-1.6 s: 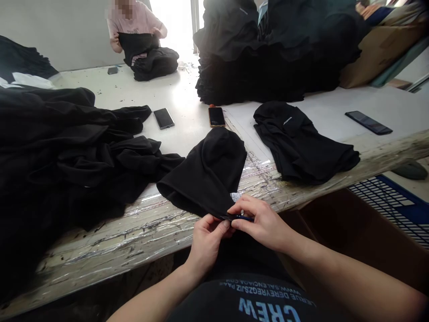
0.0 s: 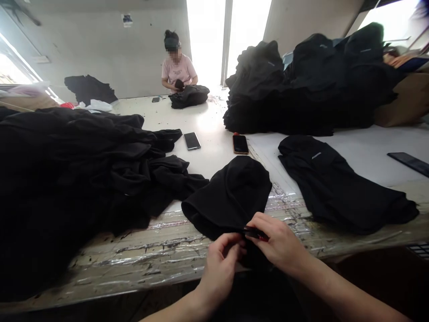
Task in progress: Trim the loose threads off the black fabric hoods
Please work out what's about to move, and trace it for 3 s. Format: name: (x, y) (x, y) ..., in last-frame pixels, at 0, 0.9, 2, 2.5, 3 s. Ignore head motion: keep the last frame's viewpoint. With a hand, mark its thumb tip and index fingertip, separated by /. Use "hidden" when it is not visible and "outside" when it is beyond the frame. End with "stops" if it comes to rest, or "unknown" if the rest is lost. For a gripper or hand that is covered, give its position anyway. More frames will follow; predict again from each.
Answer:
black fabric hood: (230, 199) (204, 194) (244, 228) (243, 225) (236, 213)
thread snips: (255, 233) (360, 193) hidden hidden hidden
right hand: (251, 232)/(249, 236) (340, 186)/(332, 190) unknown

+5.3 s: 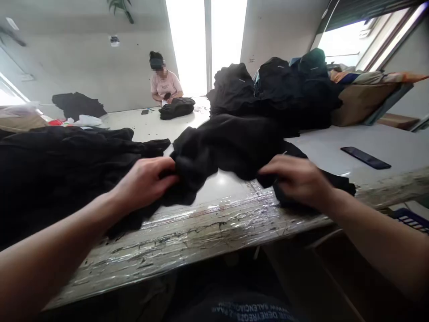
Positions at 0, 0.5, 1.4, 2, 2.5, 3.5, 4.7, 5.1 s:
black fabric hood: (225, 148) (226, 228) (214, 215) (218, 217) (222, 214) (217, 218) (212, 223) (214, 223)
thread snips: hidden hidden (257, 175) (243, 168) (245, 186) (235, 192) (221, 198) (241, 194)
left hand: (170, 164)/(167, 164) (168, 175)/(165, 174) (186, 189)/(187, 192) (217, 177)/(213, 170) (215, 181)/(219, 186) (218, 191)/(219, 190) (216, 193)/(221, 191) (215, 193)/(218, 190)
right hand: (285, 166)/(269, 166) (296, 172)/(291, 168) (249, 176)/(250, 179) (236, 173)/(236, 172) (236, 191)/(236, 191) (235, 193)/(231, 189) (228, 196)/(222, 198) (234, 198)/(231, 194)

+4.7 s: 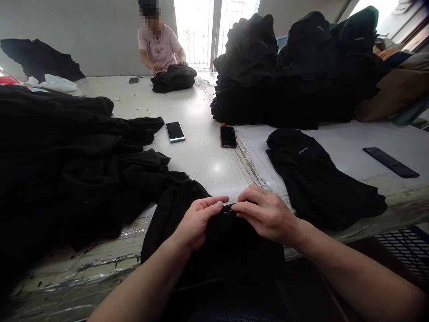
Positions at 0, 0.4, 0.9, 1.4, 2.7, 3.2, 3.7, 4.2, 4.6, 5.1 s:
black fabric hood: (218, 248) (219, 243) (222, 248) (220, 249) (217, 256) (216, 254) (214, 256) stops
thread snips: (231, 210) (257, 205) (256, 209) (256, 210) (240, 224) (246, 220) (236, 229) (236, 227) (237, 225) (234, 229)
left hand: (225, 203)/(230, 198) (222, 201)/(225, 194) (239, 213)/(240, 207) (235, 215)/(235, 206) (234, 218)/(237, 208) (234, 215)/(234, 205) (236, 216)/(237, 208) stops
right hand: (241, 210)/(233, 211) (248, 210)/(243, 202) (246, 219)/(240, 208) (248, 221)/(242, 210) (249, 225)/(241, 222) (255, 218)/(246, 217) (243, 227)/(233, 223) (243, 226)/(234, 223) (243, 225)/(236, 224) (245, 224)/(238, 228)

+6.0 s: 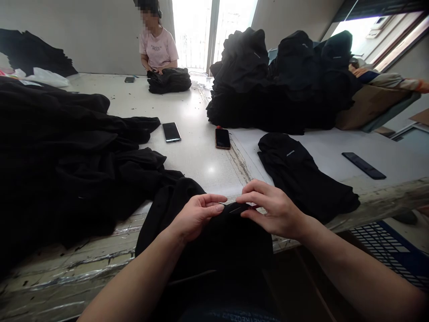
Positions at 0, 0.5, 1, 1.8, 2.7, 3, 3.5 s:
black fabric hood: (209, 241) (209, 243) (209, 243) (210, 241) (207, 225) (206, 222) (210, 231)
thread snips: (241, 208) (235, 212) (234, 212) (257, 198) (239, 218) (245, 218) (309, 245)
left hand: (226, 208)/(227, 200) (225, 207)/(227, 199) (227, 209)/(228, 201) (227, 208)/(227, 197) (169, 171)/(169, 169) (175, 176)/(176, 174) (134, 213)/(132, 205)
right hand: (245, 208)/(238, 204) (240, 210)/(232, 208) (240, 210)/(234, 210) (244, 201)/(243, 199) (244, 217)/(234, 211) (246, 216)/(239, 206) (292, 236)/(289, 233)

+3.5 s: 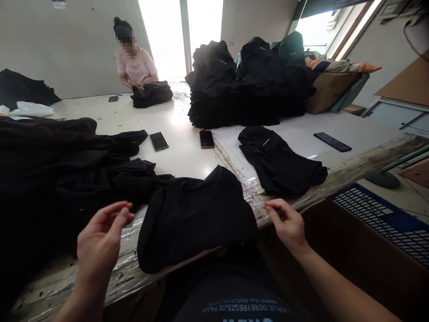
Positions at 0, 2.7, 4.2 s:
black fabric hood: (198, 216) (288, 169) (274, 163)
left hand: (130, 210)/(127, 205) (249, 58)/(240, 62) (166, 245)/(163, 225)
right hand: (267, 208)/(264, 206) (359, 174)/(356, 170) unknown

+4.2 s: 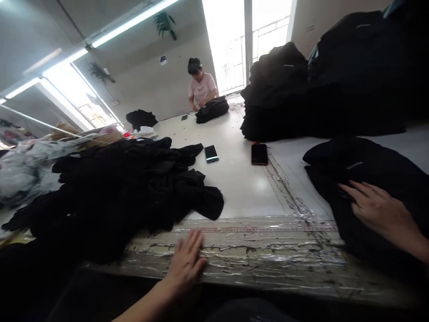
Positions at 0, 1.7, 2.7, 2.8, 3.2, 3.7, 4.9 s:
black fabric hood: hidden (97, 179) (200, 240) (200, 240) (200, 242) (198, 242) (209, 251)
thread snips: hidden hidden (249, 233) (249, 236) (238, 243) (234, 240) (249, 227)
left hand: (204, 256)/(203, 235) (144, 158)/(150, 158) (227, 252)/(229, 244) (225, 251)/(228, 243) (225, 254)/(227, 243) (221, 253)/(224, 240) (200, 215)/(206, 210)

